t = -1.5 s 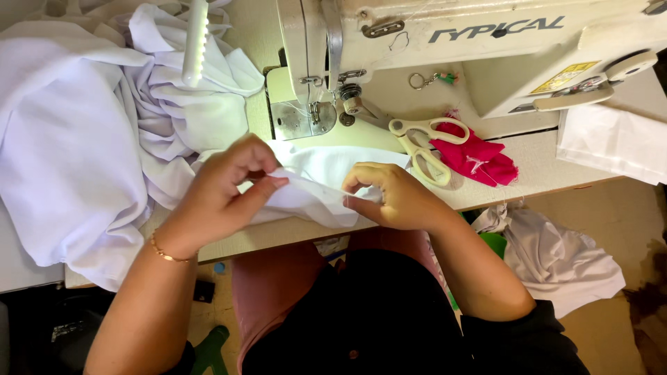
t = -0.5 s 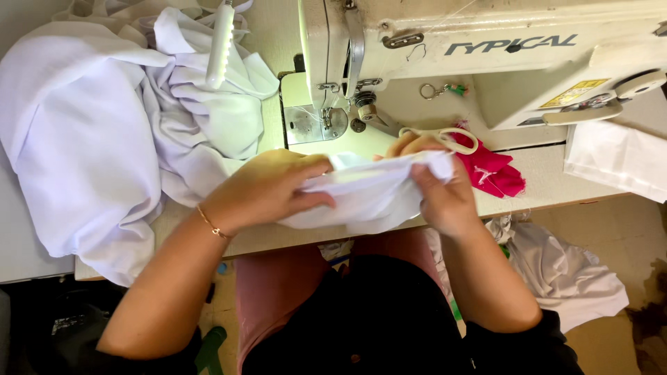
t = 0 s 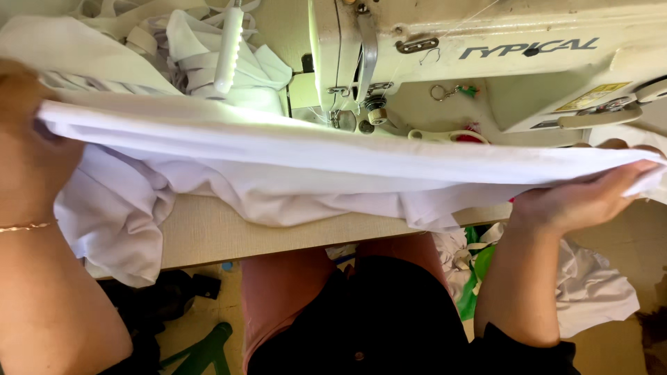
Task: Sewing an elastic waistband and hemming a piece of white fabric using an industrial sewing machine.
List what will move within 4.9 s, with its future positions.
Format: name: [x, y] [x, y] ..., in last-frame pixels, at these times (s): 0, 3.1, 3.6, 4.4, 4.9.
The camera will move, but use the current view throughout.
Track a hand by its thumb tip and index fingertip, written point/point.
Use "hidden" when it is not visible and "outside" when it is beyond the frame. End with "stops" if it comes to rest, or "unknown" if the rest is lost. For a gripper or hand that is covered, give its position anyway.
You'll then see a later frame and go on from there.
large white fabric garment: [302, 161] [309, 182] [285, 166] [278, 178] [272, 184]
right hand: [639, 164]/[654, 155] [493, 141]/[502, 141] [452, 117]/[443, 112] [401, 142]/[400, 130] [451, 149]/[449, 139]

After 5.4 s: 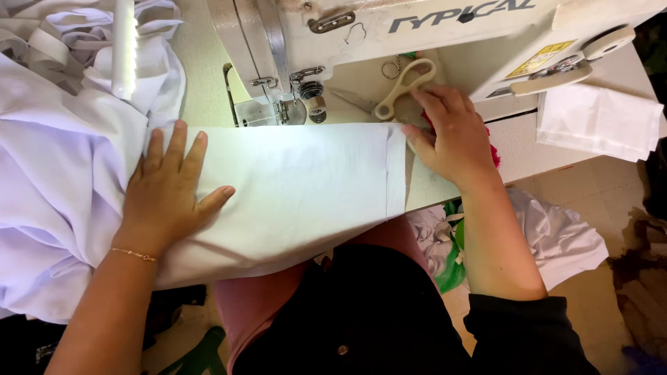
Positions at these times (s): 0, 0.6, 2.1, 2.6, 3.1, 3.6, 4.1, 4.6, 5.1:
large white fabric garment: [224, 198] [218, 202] [164, 214] [162, 210] [181, 204] [184, 213] [194, 210] [216, 203] [212, 187]
cream-handled scissors: [391, 102] [387, 116] [366, 98] [371, 91] [390, 118] [400, 96] stops
left hand: [231, 190]/[205, 136] [207, 189]/[166, 133] [261, 195]/[253, 146] [282, 184]/[263, 153] [339, 150]/[335, 135] [310, 168]/[310, 158] [297, 153]/[302, 150] [184, 107]/[177, 117] [145, 53]/[140, 57]
right hand: [407, 127]/[411, 96] [409, 112]/[413, 83] [396, 102]/[403, 93] [394, 106]/[406, 95] [400, 145]/[404, 137] [399, 132]/[406, 114] [321, 231]/[323, 167] [349, 173]/[350, 173] [336, 232]/[350, 217]

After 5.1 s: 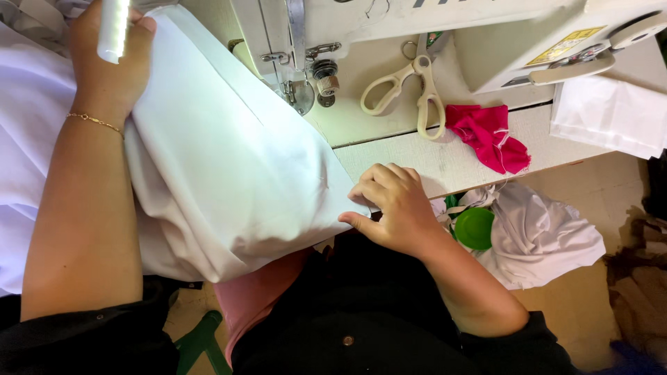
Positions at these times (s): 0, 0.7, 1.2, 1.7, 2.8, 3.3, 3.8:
large white fabric garment: [214, 167] [212, 159] [223, 154] [234, 160] [207, 174] [211, 184] [198, 176]
left hand: [146, 21]/[140, 25] outside outside outside [162, 149]/[148, 148] [202, 264]/[165, 229] [197, 248]/[198, 234]
right hand: [342, 217]/[356, 202] [395, 191]/[407, 165] [391, 182]/[408, 182] [422, 183]/[430, 184] [437, 199]/[431, 181] [412, 213]/[399, 200] [419, 107]/[419, 104]

